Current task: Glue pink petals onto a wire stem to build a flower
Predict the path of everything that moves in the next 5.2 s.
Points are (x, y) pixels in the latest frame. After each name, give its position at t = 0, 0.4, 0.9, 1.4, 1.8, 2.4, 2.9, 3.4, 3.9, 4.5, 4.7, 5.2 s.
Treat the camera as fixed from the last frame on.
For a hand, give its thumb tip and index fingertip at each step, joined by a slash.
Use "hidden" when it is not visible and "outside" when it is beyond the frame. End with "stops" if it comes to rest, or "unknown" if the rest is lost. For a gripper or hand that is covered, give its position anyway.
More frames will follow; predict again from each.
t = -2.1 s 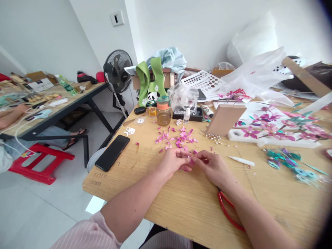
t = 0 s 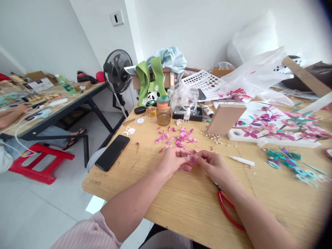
pink petal flower on wire stem: (191, 160) (192, 160) (191, 159) (193, 158) (193, 158) (193, 159) (193, 158) (193, 157) (193, 157) (194, 157) (195, 156) (196, 155)
left hand: (192, 159)/(193, 155) (195, 160)/(193, 156) (192, 158)/(194, 154) (195, 158)/(194, 152) (194, 159)/(194, 152) (195, 159)/(195, 153) (196, 158)/(195, 152) (196, 159)/(195, 152) (196, 158)/(194, 152) (194, 155)/(196, 152) (189, 153)/(194, 149) (194, 157)/(195, 156)
right hand: (193, 155)/(194, 162) (193, 156)/(193, 161) (194, 156)/(193, 161) (193, 155)/(193, 160) (192, 156)/(192, 161) (193, 158)/(193, 162) (195, 154)/(194, 161) (193, 157)/(193, 161) (193, 158)/(193, 162) (193, 157)/(195, 162) (196, 157)/(196, 161) (201, 155)/(198, 158)

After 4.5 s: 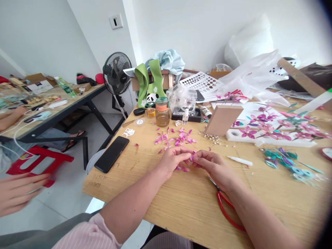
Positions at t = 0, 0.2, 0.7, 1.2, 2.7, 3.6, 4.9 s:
left hand: (192, 155)/(194, 153) (187, 153)/(192, 150) (193, 157)/(193, 156) (194, 158)/(193, 157) (190, 156)/(190, 156) (189, 156)/(188, 158) (138, 149)/(144, 153)
right hand: (192, 158)/(194, 162) (194, 158)/(195, 161) (199, 155)/(197, 158) (197, 156)/(196, 160) (192, 156)/(191, 160) stops

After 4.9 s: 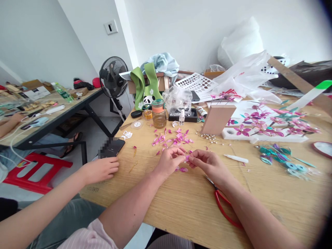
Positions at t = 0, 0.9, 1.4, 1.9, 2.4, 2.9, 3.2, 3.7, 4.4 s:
left hand: (135, 152)/(141, 155) (131, 168)/(133, 167) (187, 156)/(186, 160) (193, 158)/(191, 155) (109, 175)/(115, 174) (108, 174)/(108, 195) (102, 169)/(114, 163) (106, 164)/(114, 159) (97, 172)/(110, 172)
right hand: (188, 157)/(189, 163) (187, 158)/(190, 164) (187, 158)/(189, 165) (192, 154)/(193, 157) (194, 156)/(192, 158) (195, 156)/(193, 158) (195, 158)/(193, 160) (192, 159)/(192, 162) (193, 160)/(193, 163)

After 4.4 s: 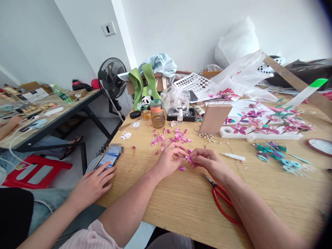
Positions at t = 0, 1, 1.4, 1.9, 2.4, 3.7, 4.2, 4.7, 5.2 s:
left hand: (96, 172)/(109, 172) (104, 173)/(113, 167) (98, 169)/(111, 168) (172, 160)/(178, 160) (189, 158)/(189, 158) (191, 159)/(190, 159) (191, 161)/(190, 160) stops

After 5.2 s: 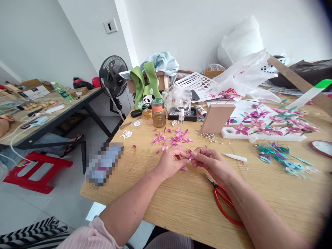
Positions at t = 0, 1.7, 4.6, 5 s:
pink petal flower on wire stem: (191, 158) (191, 158) (190, 156) (189, 150)
left hand: (194, 161)/(191, 160) (193, 162)/(192, 160) (194, 160)/(191, 160) (191, 155)/(188, 156)

